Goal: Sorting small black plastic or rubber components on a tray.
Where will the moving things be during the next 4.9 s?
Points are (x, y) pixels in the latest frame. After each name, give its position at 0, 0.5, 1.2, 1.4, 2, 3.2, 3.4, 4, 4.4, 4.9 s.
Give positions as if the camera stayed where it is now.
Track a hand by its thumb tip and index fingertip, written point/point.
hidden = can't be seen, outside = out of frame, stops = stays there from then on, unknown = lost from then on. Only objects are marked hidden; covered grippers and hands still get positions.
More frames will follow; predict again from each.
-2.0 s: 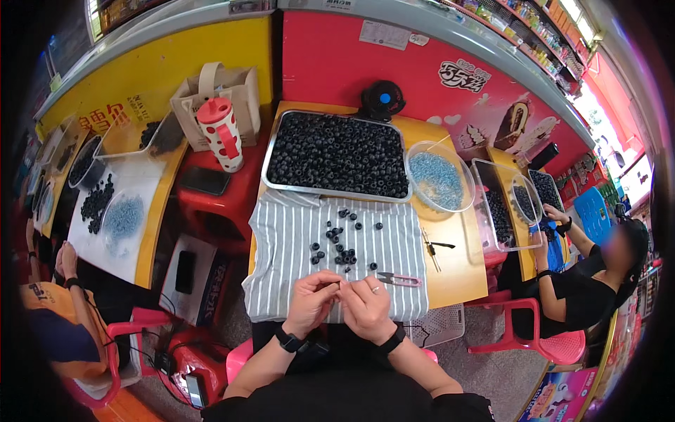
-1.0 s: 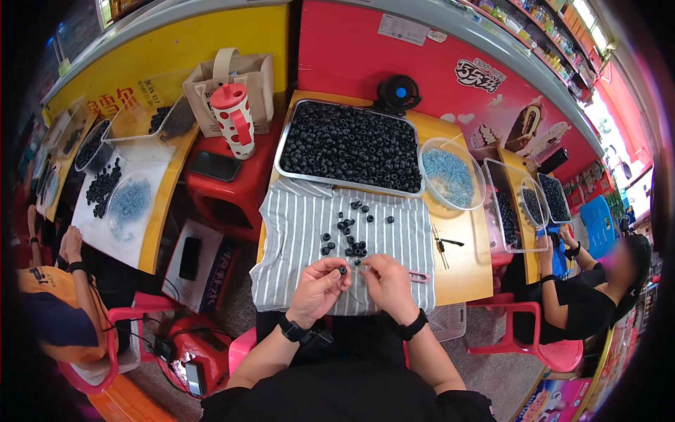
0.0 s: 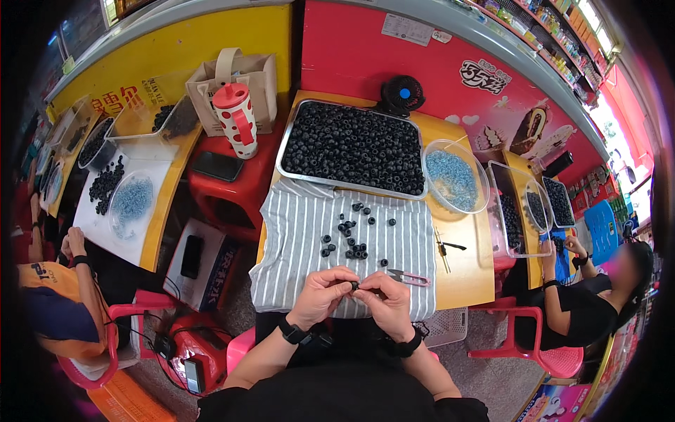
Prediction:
black ring component: (354, 285) (356, 288) (359, 299) (361, 299) hidden hidden hidden hidden hidden hidden
black ring component: (384, 263) (384, 263) (384, 263) (384, 263) (384, 263) (385, 261) (379, 268) (351, 283) (354, 279) (355, 286)
right hand: (356, 293)/(360, 289) (357, 297)/(362, 293) (357, 306)/(355, 293) (358, 305)/(357, 294) (424, 276)/(428, 268) (385, 268)/(390, 261) (377, 274)/(378, 265) (376, 284)/(379, 278) (368, 288)/(370, 286) (360, 290)/(363, 286)

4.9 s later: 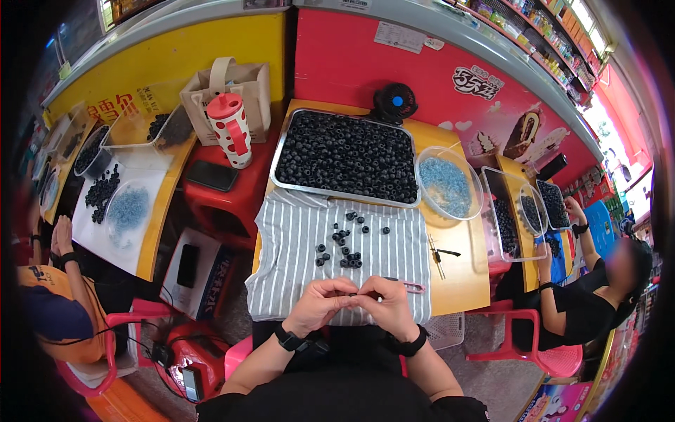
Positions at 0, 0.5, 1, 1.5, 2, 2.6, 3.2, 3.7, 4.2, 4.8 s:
black ring component: (350, 294) (348, 291) (347, 289) (347, 289) (350, 290) (351, 292) (351, 301) (353, 300) (383, 294) hidden
left hand: (349, 298)/(355, 290) (343, 292)/(349, 283) (342, 291)/(349, 283) (340, 291)/(348, 282) (343, 293)/(351, 283) (346, 294)/(354, 285) (347, 298)/(358, 275) (348, 301)/(357, 280) (345, 297)/(358, 282) (343, 292)/(355, 285)
right hand: (355, 297)/(359, 294) (358, 236)/(356, 230) (372, 283)/(376, 279) (373, 290)/(373, 284) (362, 295)/(361, 293) (358, 298)/(360, 297) (350, 307)/(348, 288) (350, 306)/(349, 294) (379, 303)/(381, 290) (410, 266)/(411, 254)

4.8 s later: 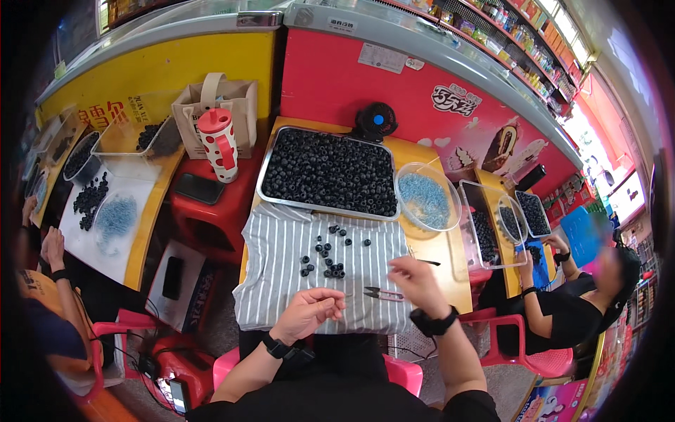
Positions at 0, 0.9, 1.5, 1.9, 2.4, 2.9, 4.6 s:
right hand: (392, 275)/(392, 264) (333, 245)/(332, 239) (356, 276)/(354, 270) (341, 270)/(339, 267) (339, 268)/(337, 264) (341, 302)/(341, 298) (353, 305)/(355, 301)

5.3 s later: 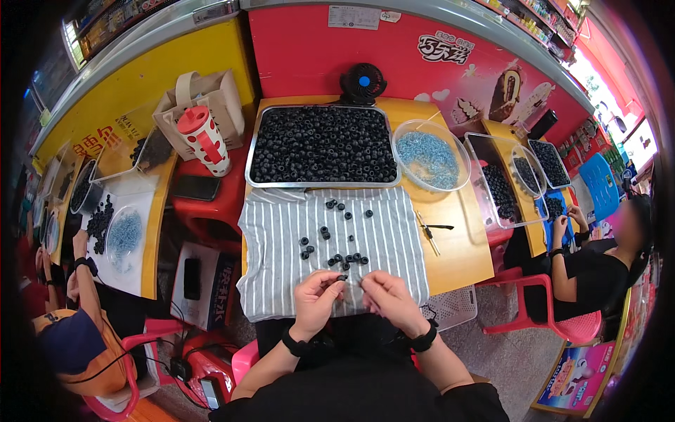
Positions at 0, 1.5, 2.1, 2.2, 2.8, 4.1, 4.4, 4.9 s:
pink-handled thread snips: (371, 289) (361, 293) (357, 296) (359, 294) (387, 278) (406, 267) stops
left hand: (339, 284)/(340, 276) (344, 287)/(345, 279) (344, 292)/(347, 283) (341, 290)/(344, 281) (329, 278)/(334, 263) (335, 288)/(334, 279) (335, 284)/(336, 276) (325, 281)/(328, 273)
right hand: (366, 283)/(362, 287) (350, 290)/(348, 300) (348, 295)/(345, 300) (352, 289)/(344, 301) (383, 283)/(395, 276) (372, 253)/(372, 246) (427, 197)/(432, 189) (393, 172)/(397, 161)

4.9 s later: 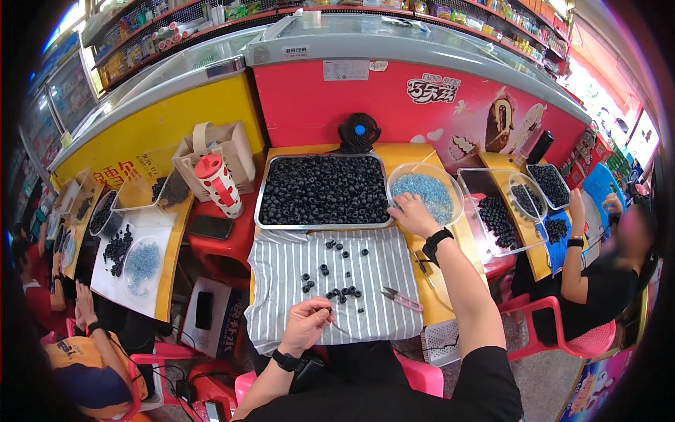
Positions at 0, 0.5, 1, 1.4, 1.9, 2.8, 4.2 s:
pinch of tiny blue parts: hidden hidden (416, 195) (353, 262) (352, 275) stops
right hand: (390, 213)/(394, 202) (398, 207)/(408, 215) (413, 193)/(423, 203) (359, 259)/(373, 264) (379, 280)/(379, 275) (364, 313)/(363, 311) (334, 278)/(338, 272)

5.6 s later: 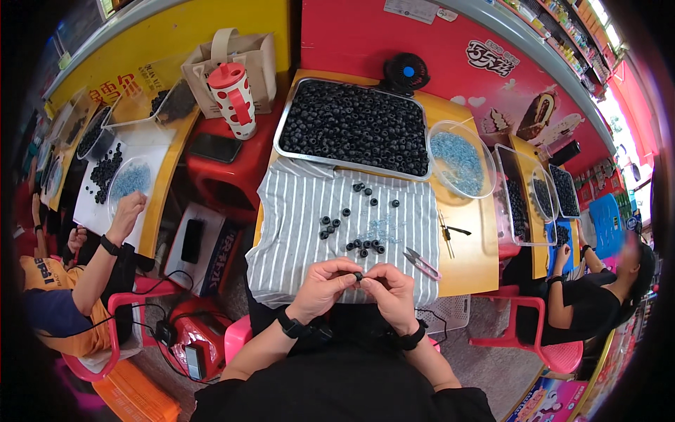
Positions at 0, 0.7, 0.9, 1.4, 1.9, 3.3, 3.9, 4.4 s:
black ring component: (358, 276) (359, 286) (357, 288) (374, 277) hidden hidden hidden hidden
left hand: (352, 279)/(359, 270) (352, 282)/(365, 261) (351, 285)/(365, 264) (347, 276)/(356, 256) (345, 274)/(357, 259) (351, 276)/(365, 267) (345, 275)/(354, 275) (348, 272)/(357, 265)
right hand: (364, 281)/(365, 280) (355, 294)/(353, 277) (354, 295)/(351, 281) (374, 284)/(375, 271) (533, 222)/(538, 213) (359, 287)/(359, 277) (409, 229)/(414, 224) (391, 265)/(395, 262)

